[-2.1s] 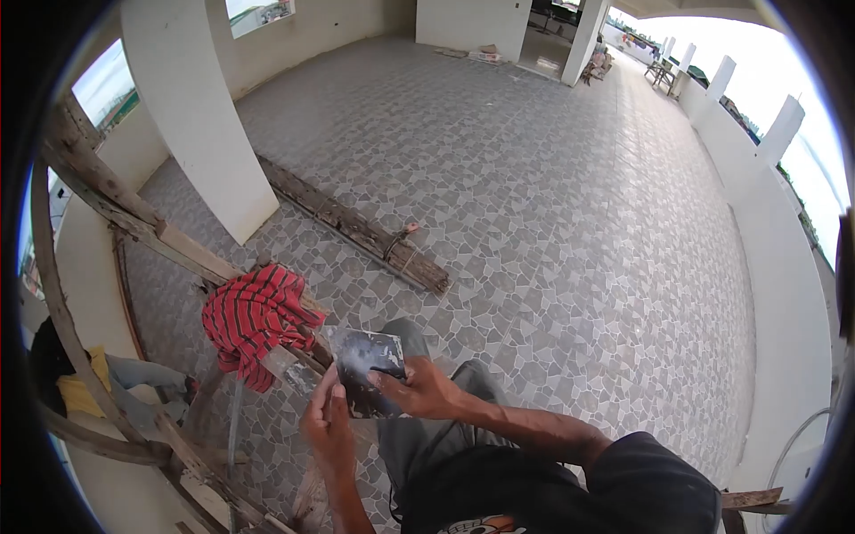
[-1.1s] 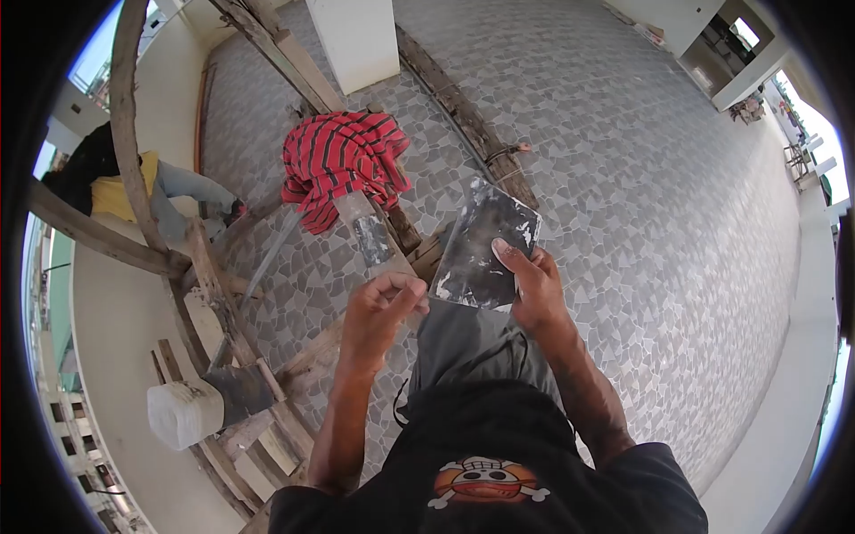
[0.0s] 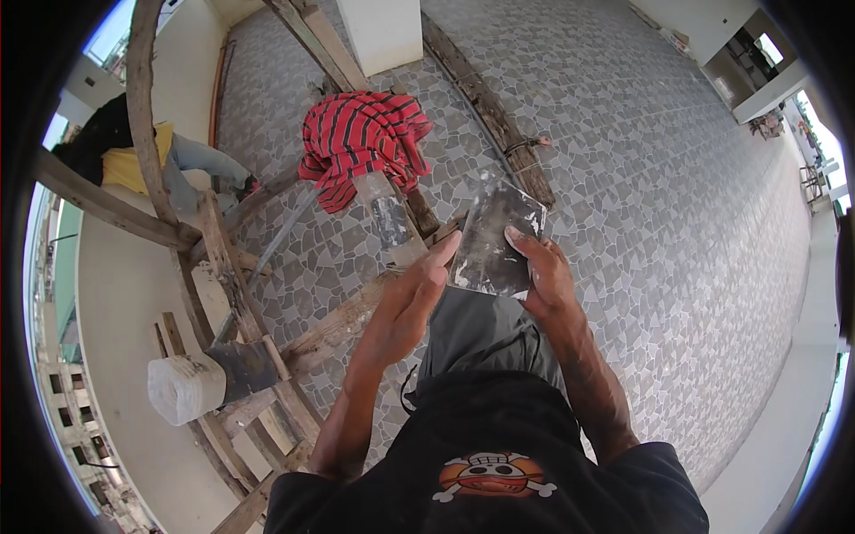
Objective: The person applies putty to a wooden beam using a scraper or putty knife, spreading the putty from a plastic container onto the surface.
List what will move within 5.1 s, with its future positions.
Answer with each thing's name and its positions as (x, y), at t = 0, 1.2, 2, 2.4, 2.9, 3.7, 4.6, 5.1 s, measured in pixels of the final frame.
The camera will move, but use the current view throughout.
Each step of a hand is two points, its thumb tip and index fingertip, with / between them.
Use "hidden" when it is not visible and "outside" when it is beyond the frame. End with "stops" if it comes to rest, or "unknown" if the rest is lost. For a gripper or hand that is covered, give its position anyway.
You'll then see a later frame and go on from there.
dark putty-stained metal scraper: (498, 238) (383, 219) (378, 215) (376, 217) (383, 219) stops
left hand: (439, 268)/(453, 240) (385, 240)/(383, 248) (385, 240)/(383, 249) (385, 241)/(386, 251) (385, 240)/(385, 250) (343, 220)/(334, 218) unknown
right hand: (514, 233)/(498, 225) (391, 224)/(391, 204) (383, 216)/(390, 200) (382, 212)/(386, 195) (390, 220)/(395, 201) (395, 228)/(397, 211) (393, 219)/(398, 208) (396, 226)/(402, 215)

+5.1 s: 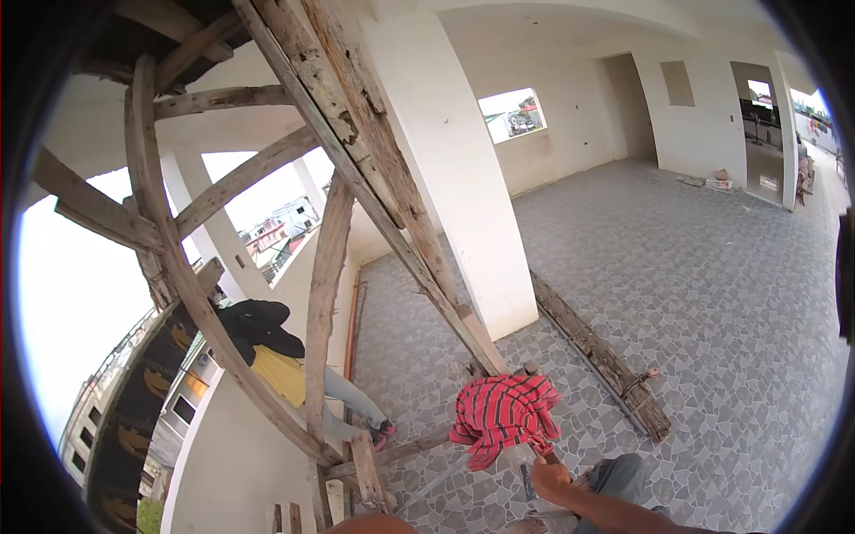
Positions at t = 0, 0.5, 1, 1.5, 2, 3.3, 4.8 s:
left hand: (374, 476)/(346, 445) (379, 458)/(354, 430) (373, 477)/(346, 454) (361, 501)/(332, 479) (490, 469)/(480, 462) (529, 487)/(522, 491) (530, 497)/(520, 495)
right hand: (538, 482)/(543, 474) (535, 475)/(540, 466) (539, 476)/(542, 467) (541, 478)/(545, 463) (544, 477)/(547, 463) (528, 474)/(530, 459) (524, 473)/(531, 458)

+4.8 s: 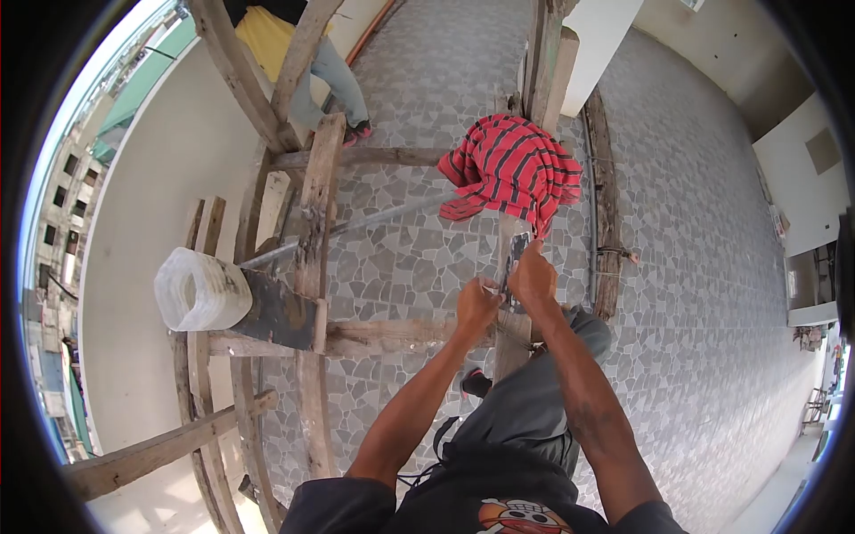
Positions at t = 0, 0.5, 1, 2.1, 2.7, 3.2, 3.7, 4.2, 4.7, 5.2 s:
left hand: (502, 298)/(492, 287) (499, 299)/(494, 287) (498, 300)/(493, 288) (499, 298)/(495, 285) (495, 299)/(493, 288) (442, 363)/(438, 361) (434, 455)/(437, 464) (432, 470)/(441, 480) stops
right hand: (516, 265)/(535, 252) (513, 294)/(528, 278) (513, 277)/(528, 261) (516, 297)/(529, 281) (516, 277)/(527, 262) (501, 272)/(518, 255) (514, 275)/(525, 260) stops

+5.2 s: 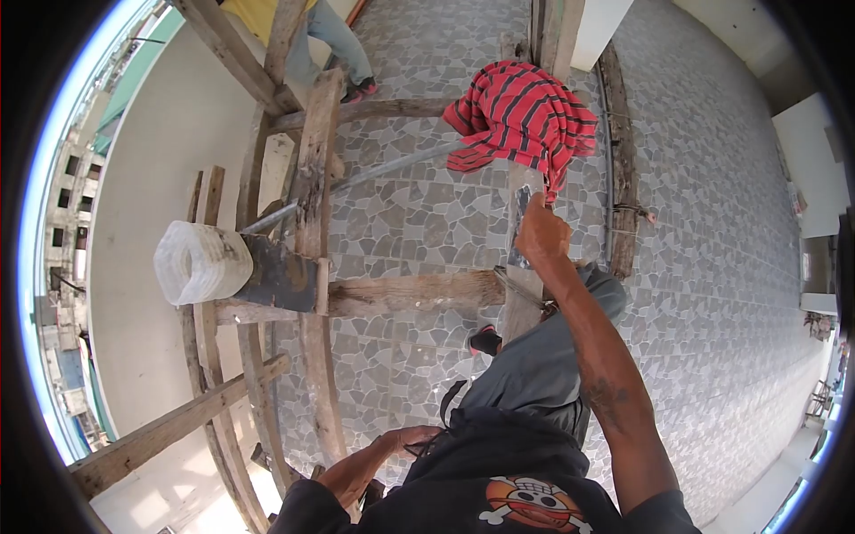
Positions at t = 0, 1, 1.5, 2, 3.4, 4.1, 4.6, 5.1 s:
left hand: (438, 431)/(448, 440) (508, 229)/(510, 232) (537, 194)/(520, 217) (536, 188)/(518, 209) (509, 261)/(502, 253) stops
right hand: (528, 224)/(538, 208) (525, 240)/(538, 236) (514, 228)/(519, 224) (512, 236)/(516, 226) (523, 242)/(537, 228) (524, 235)/(537, 222) (524, 222)/(539, 206) (526, 243)/(540, 223)

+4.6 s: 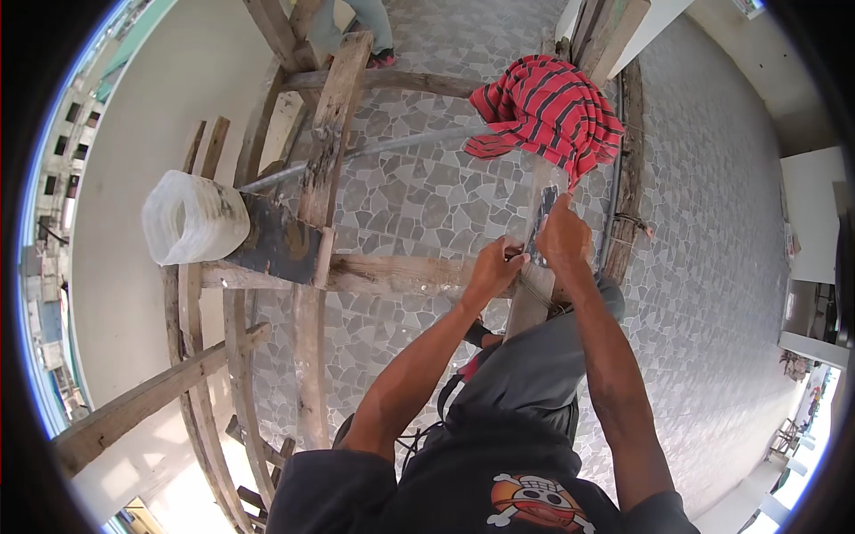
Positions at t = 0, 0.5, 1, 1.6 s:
right hand: (547, 220)/(564, 206) (546, 241)/(563, 224) stops

